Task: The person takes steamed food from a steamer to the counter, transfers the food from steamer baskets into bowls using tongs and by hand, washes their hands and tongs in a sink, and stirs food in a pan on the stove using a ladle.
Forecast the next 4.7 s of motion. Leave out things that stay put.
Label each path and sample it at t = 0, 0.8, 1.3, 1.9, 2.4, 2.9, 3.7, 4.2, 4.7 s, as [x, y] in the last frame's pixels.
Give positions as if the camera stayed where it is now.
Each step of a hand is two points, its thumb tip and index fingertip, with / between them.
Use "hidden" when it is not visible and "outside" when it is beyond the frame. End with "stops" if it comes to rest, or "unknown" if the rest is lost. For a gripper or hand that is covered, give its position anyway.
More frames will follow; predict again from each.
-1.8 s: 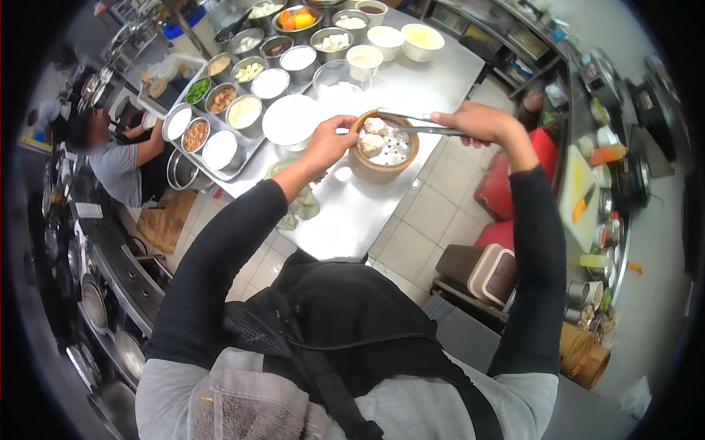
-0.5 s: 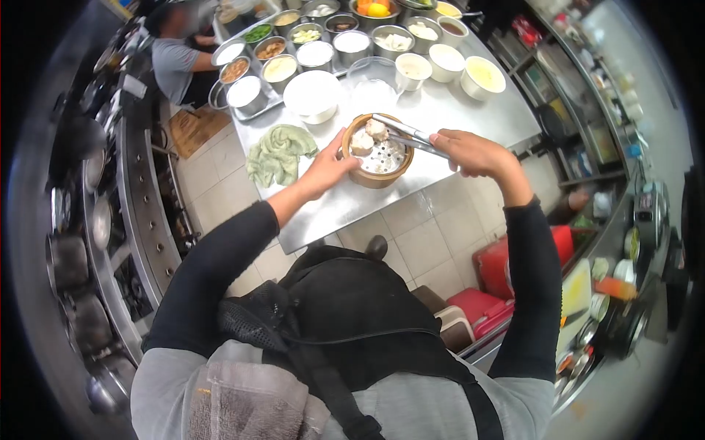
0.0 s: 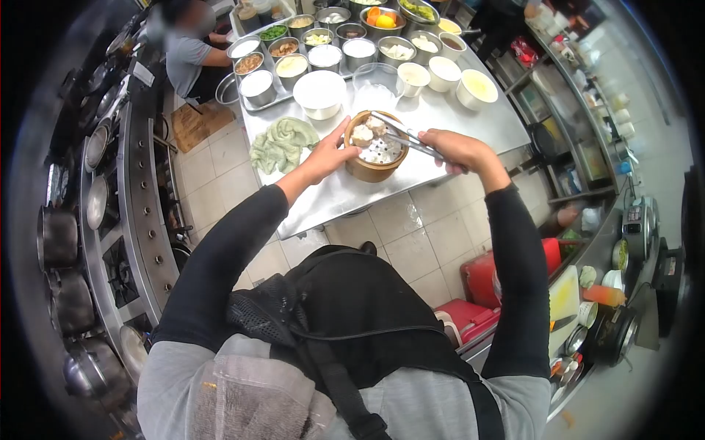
metal tongs: [408, 136] [410, 156] [402, 152] [391, 139] [398, 144] [393, 142] [407, 140] [416, 131] [418, 125]
steamed dumpling: [376, 124] [376, 124] [376, 124] [376, 124] [382, 123] [375, 121] [376, 120] [383, 119] [384, 112]
right hand: [423, 133]/[429, 151] [417, 143]/[420, 167] [414, 148]/[419, 180] [405, 148]/[416, 170] [415, 158]/[423, 181] [411, 157]/[415, 178] [416, 155]/[430, 150] [431, 140]/[442, 139] [432, 137]/[441, 137]

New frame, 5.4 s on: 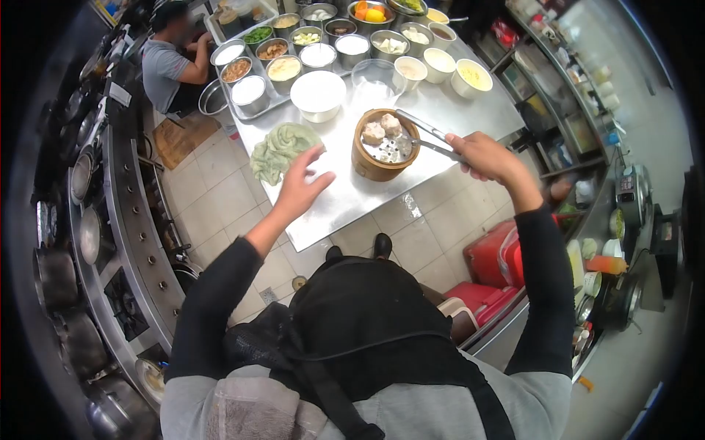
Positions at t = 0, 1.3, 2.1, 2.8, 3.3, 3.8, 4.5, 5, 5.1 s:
metal tongs: [430, 136] [426, 121] [475, 77] [474, 99] [452, 72] [436, 72] [418, 116] stops
steamed dumpling: [390, 124] [398, 103] [443, 83] [467, 71] [442, 51] hidden hidden hidden hidden
left hand: [332, 176]/[318, 146] [263, 151]/[270, 141] [306, 221]/[292, 213] [338, 246]/[318, 239] [328, 256]/[307, 251] [340, 219]/[323, 211] [380, 147]/[355, 128] stops
right hand: [447, 136]/[468, 168] [448, 136]/[444, 143] [492, 91]/[493, 98] [488, 106]/[478, 116] [471, 87]/[464, 96] [457, 80]/[454, 96] [431, 103]/[459, 121] [434, 104]/[467, 117] [429, 105]/[461, 119]

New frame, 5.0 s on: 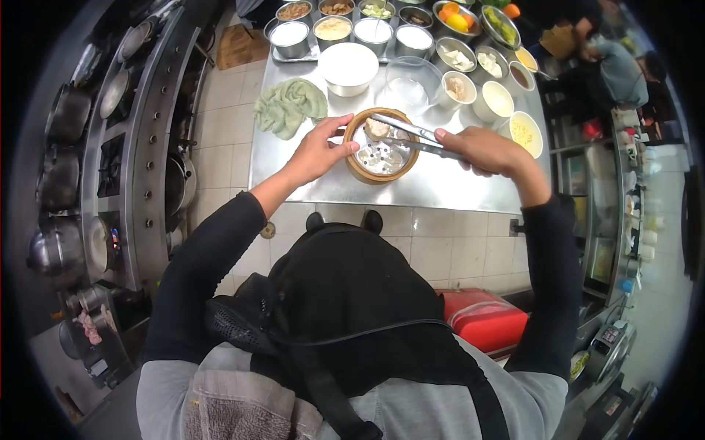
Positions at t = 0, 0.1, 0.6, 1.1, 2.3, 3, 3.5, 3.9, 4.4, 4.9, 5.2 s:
metal tongs: [413, 136] [409, 135] [423, 136] [409, 132] [409, 129] [490, 98] [504, 85] [482, 75] [559, 96] [568, 113] [535, 82]
steamed dumpling: [377, 128] [377, 128] [377, 128] [373, 122] [374, 122] [469, 77] hidden hidden hidden hidden hidden
small paper bowl for dumplings: [457, 89] [457, 89] [457, 89] [457, 89] [457, 89] [457, 89] [457, 89] [458, 90] [526, 120] [542, 116] [540, 116]
left hand: [359, 146]/[353, 117] [359, 145]/[353, 117] [358, 146]/[352, 117] [359, 145]/[351, 115] [358, 145]/[347, 117] [294, 157]/[268, 118] [266, 184]/[243, 154] [278, 184]/[267, 158] [273, 198]/[259, 172] [256, 219]/[239, 201] [256, 222]/[239, 205]
right hand: [435, 131]/[470, 166] [430, 128]/[463, 164] [444, 131]/[474, 170] [433, 130]/[456, 162] [432, 128]/[452, 150] [504, 120]/[504, 131] [508, 100]/[515, 119] [472, 97]/[474, 108] [549, 124]/[548, 130] [557, 124]/[555, 132] [535, 100]/[539, 100]

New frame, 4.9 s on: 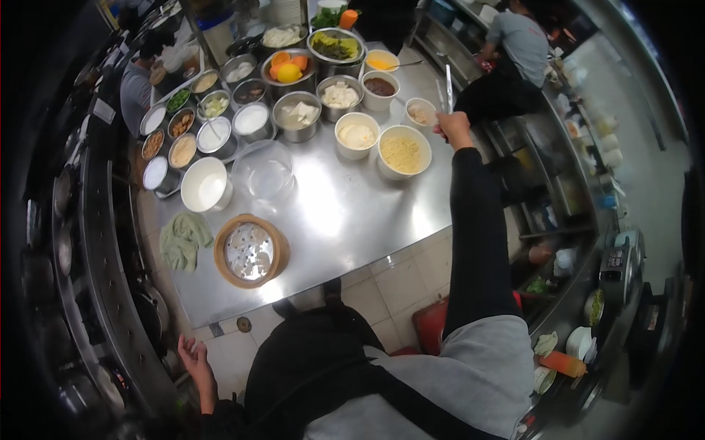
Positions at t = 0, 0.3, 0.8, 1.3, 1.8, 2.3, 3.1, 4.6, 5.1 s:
metal tongs: [446, 92] [387, 88] [388, 55] [473, 124] [482, 217] [419, 197] [304, 212] [143, 395] [111, 381]
bamboo steamer basket with perforated liner: [250, 251] [250, 251] [250, 251] [250, 251] [250, 251] [250, 251] [214, 255] hidden hidden
paper bowl of pale food: [356, 134] [356, 134] [371, 101] [446, 154] [442, 152] [442, 152] [442, 152] hidden hidden
paper bowl of yellow noodles: [403, 153] [403, 153] [403, 153] [403, 153] [383, 147] [314, 158] [314, 158] hidden hidden
left hand: [200, 346]/[182, 335] [203, 346]/[186, 336] [180, 329]/[161, 312] [332, 244]/[345, 212] [369, 160]/[364, 156] [264, 177]/[257, 162] [189, 260]/[187, 244] [247, 405]/[250, 406] [184, 427]/[186, 423]
right hand: [439, 112]/[441, 123] [395, 107]/[401, 103] [398, 97]/[405, 89] [471, 156]/[477, 156] [456, 229]/[460, 236] [393, 230]/[401, 232] [294, 243]/[307, 242] [153, 402]/[165, 399] [118, 387]/[124, 384]

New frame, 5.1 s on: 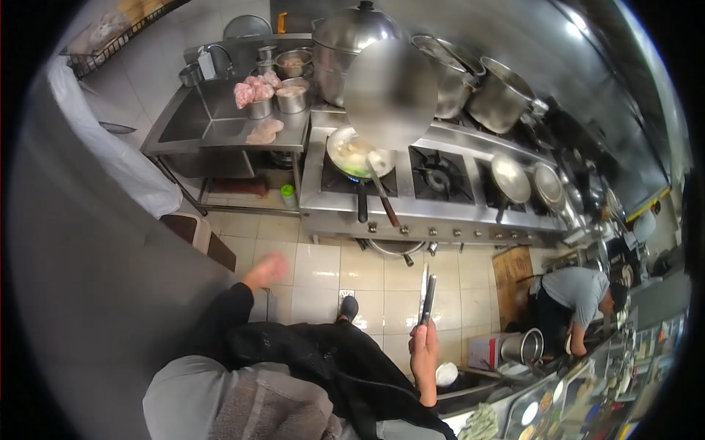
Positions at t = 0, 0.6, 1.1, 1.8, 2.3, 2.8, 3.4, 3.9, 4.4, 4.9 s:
metal tongs: [427, 297] [410, 159] [345, 105] [233, 60] [213, 69] [221, 72] stops
curved chrome faucet spout: [344, 13] [344, 13] [344, 13] [344, 13] [221, 51] stops
left hand: [279, 261]/[280, 260] [255, 207]/[253, 205] [259, 129]/[260, 125] [222, 72]/[217, 75] [206, 57]/[209, 58] [222, 62]/[223, 66] stops
right hand: [423, 325]/[414, 323] [416, 175]/[400, 185] [331, 115]/[335, 123] [232, 66]/[229, 72] [213, 71]/[213, 82] [219, 73]/[222, 81] [221, 72]/[222, 81] [222, 68]/[224, 77] [225, 64]/[220, 73] [219, 69]/[225, 74]

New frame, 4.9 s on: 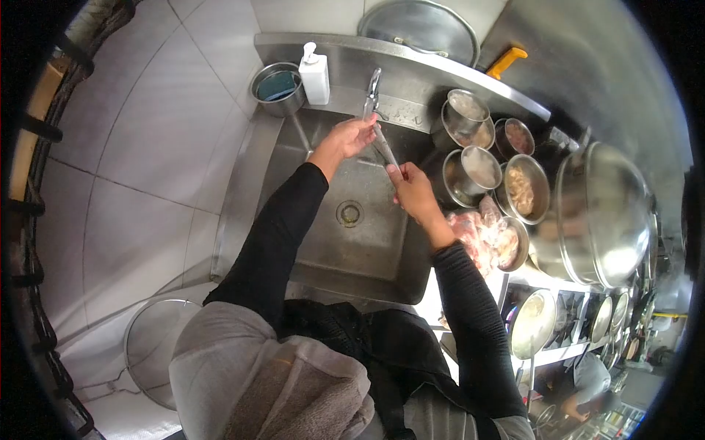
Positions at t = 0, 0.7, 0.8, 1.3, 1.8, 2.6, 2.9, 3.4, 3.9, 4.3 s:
metal tongs: [386, 148] [384, 152] [388, 151] [385, 150] [409, 145] [391, 148] [404, 154] [401, 145] [384, 156] [378, 157]
left hand: [373, 115]/[375, 118] [374, 115]/[376, 120] [376, 113]/[378, 118] [371, 112]/[373, 119] [361, 106]/[366, 105] [384, 114]/[388, 112] [376, 112]/[380, 114] [393, 102]/[401, 99] [387, 111]/[389, 105] [380, 118]/[382, 111]
right hand: [393, 166]/[400, 172] [395, 183]/[397, 192] [397, 181]/[398, 192] [393, 176]/[392, 190] [423, 165]/[414, 177] [404, 180]/[409, 183] [419, 172]/[409, 183] [425, 169]/[405, 180] [412, 170]/[396, 183] [402, 169]/[389, 179]

